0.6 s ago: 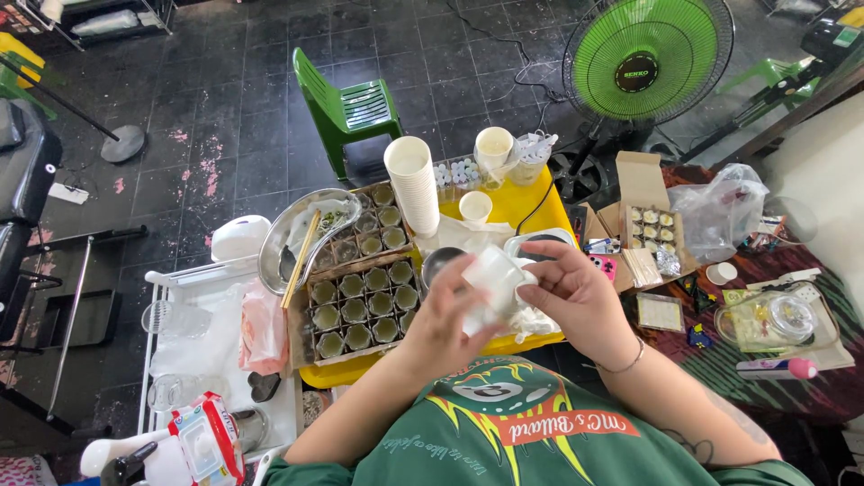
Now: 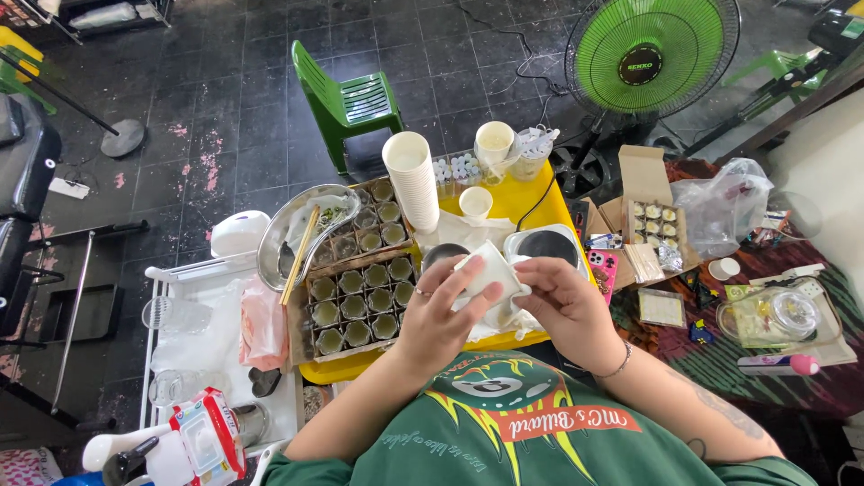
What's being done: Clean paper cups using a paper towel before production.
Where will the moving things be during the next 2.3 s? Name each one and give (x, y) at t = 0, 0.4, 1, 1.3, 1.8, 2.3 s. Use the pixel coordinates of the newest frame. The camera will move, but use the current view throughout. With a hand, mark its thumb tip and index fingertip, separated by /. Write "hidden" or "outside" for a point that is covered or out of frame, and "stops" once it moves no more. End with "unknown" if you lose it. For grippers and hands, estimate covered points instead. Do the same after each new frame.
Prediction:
white paper cup: (487, 277) (488, 282) (510, 337) (496, 282) (543, 329) (426, 195)
crumpled white paper towel: (520, 277) (519, 275) (531, 306) (517, 274) (544, 292) (568, 309)
left hand: (482, 305)/(493, 280) (489, 312)/(474, 251) (498, 334)/(488, 331) (493, 289)/(500, 293) (517, 358)/(538, 357) (438, 223)/(434, 223)
right hand: (523, 306)/(523, 274) (526, 305)/(527, 275) (530, 314)/(514, 283) (537, 292)/(529, 274) (534, 290)/(504, 296) (577, 291)/(545, 285)

